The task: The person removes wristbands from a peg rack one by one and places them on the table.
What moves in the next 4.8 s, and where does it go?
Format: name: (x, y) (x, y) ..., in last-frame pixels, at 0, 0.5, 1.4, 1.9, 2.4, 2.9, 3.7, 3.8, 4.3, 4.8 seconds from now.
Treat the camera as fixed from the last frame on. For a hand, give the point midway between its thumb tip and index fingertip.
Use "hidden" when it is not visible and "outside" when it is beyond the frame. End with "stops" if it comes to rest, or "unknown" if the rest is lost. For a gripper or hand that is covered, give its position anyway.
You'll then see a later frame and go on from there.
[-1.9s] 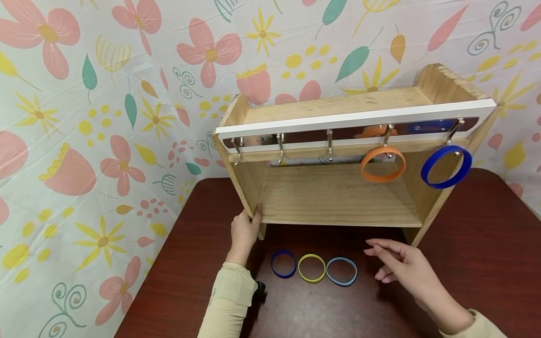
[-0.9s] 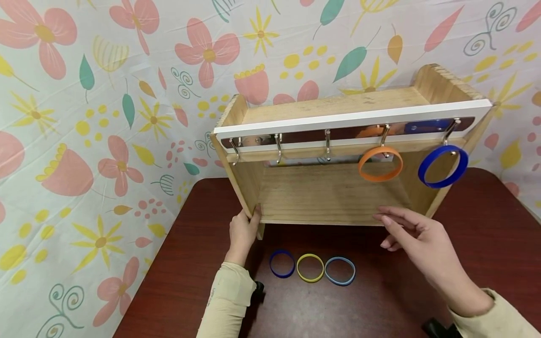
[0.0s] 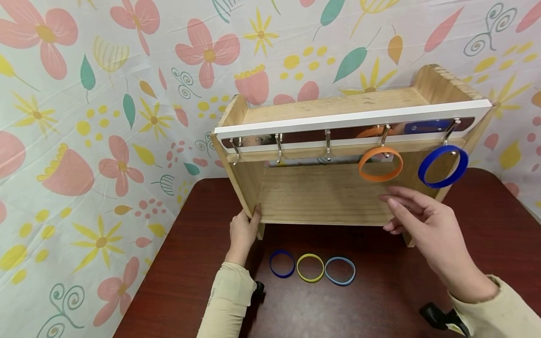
orange wristband: (381, 164) (381, 164) (379, 168) (382, 169) (386, 171) (389, 171) (393, 171) (395, 172) (395, 178) (394, 188)
right hand: (396, 197) (399, 188) (394, 188) (401, 188) (407, 188) (413, 189) (417, 189) (417, 188) (419, 193) (417, 202)

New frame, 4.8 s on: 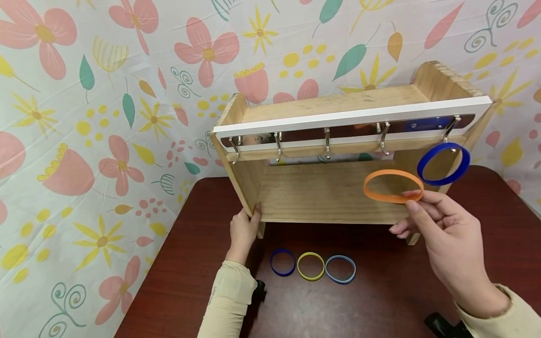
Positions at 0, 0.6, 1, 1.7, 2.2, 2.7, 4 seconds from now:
orange wristband: (394, 186) (392, 204) (392, 214) (391, 229) (389, 237) (384, 248) (373, 269)
right hand: (417, 200) (416, 216) (416, 224) (415, 240) (412, 248) (407, 255) (394, 268)

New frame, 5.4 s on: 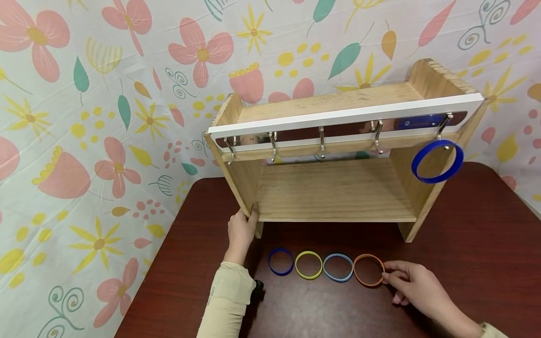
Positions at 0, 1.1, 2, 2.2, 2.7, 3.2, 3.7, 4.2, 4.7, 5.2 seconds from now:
right hand: (390, 271) (399, 271) (400, 263) (400, 259) (402, 254) (413, 241) (416, 236) (423, 226) (426, 217) (430, 205)

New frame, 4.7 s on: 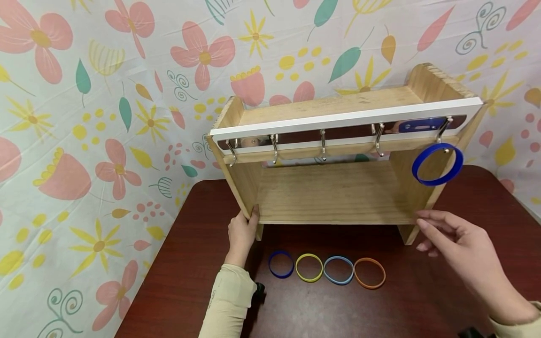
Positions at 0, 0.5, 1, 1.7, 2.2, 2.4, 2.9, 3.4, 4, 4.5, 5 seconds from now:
large dark blue wristband: (437, 164) (437, 164) (437, 164) (437, 164) (437, 164) (437, 165) (438, 165) (439, 165) (443, 166) (447, 169) (437, 182)
right hand: (426, 219) (430, 207) (432, 200) (435, 192) (437, 187) (438, 185) (444, 183) (448, 183) (456, 182) (461, 184) (452, 197)

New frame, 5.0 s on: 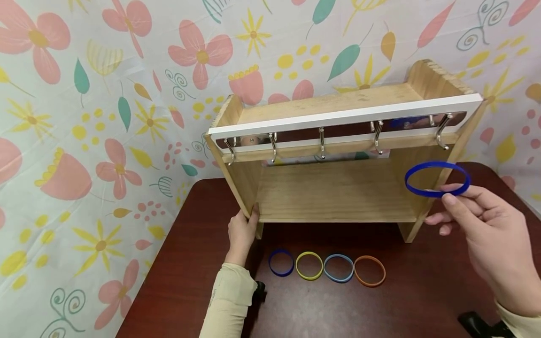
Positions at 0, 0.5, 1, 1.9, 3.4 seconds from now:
large dark blue wristband: (437, 179) (423, 205) (416, 224) (416, 242) (403, 271)
right hand: (452, 195) (442, 221) (435, 238) (436, 252) (428, 274)

